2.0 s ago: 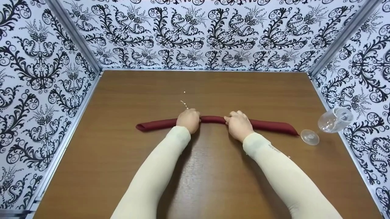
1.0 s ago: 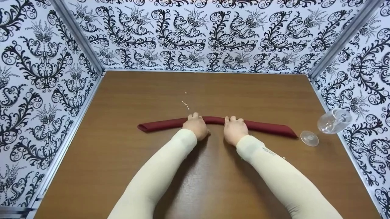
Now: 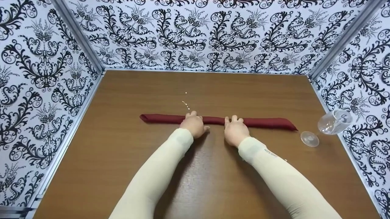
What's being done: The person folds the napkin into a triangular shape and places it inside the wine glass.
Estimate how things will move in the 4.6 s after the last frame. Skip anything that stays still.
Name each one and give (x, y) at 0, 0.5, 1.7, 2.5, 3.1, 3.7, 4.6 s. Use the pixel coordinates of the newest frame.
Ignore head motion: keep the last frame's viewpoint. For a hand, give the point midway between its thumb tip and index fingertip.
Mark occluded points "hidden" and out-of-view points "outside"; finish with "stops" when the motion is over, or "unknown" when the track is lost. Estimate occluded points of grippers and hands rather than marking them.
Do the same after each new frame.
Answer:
dark red cloth napkin: (214, 120) (214, 121) (213, 122) (213, 124) (211, 126) stops
left hand: (206, 127) (206, 125) (206, 124) (206, 123) (204, 124) (201, 122) (201, 121)

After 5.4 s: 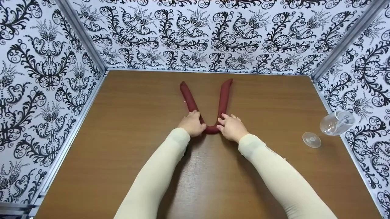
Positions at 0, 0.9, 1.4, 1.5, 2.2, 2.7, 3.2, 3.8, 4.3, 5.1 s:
dark red cloth napkin: (211, 129) (214, 114) (210, 110) (209, 108) (206, 107) stops
left hand: (203, 121) (208, 122) (211, 124) stops
right hand: (219, 125) (215, 127) (214, 127) (213, 128) (212, 130) (215, 130) (250, 119) (328, 98) (350, 116) (339, 124)

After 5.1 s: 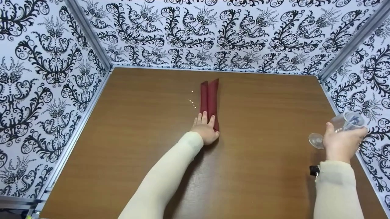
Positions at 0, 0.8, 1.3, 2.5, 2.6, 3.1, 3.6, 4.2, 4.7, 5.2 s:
clear wine glass: (338, 128) (334, 126) (307, 115) (243, 107) (241, 106) (236, 107) stops
right hand: (347, 125) (339, 122) (313, 113) (246, 104) (244, 104) (239, 104) (237, 104) stops

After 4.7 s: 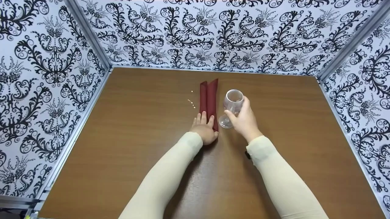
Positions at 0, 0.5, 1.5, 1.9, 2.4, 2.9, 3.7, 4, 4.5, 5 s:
right hand: (235, 104) (235, 105) (239, 116) (236, 125) (232, 132) (230, 132) unknown

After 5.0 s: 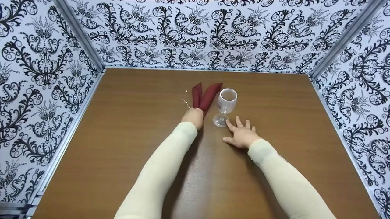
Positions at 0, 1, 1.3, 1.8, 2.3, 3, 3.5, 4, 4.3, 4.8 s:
dark red cloth napkin: (203, 105) (193, 96) (193, 93) (195, 88) (194, 84) (190, 74) (198, 69) (207, 71) (209, 72) (211, 74)
left hand: (201, 119) (200, 106) (200, 101) (201, 96) (203, 89) (201, 79) (209, 74) (218, 77) (221, 79) (223, 81)

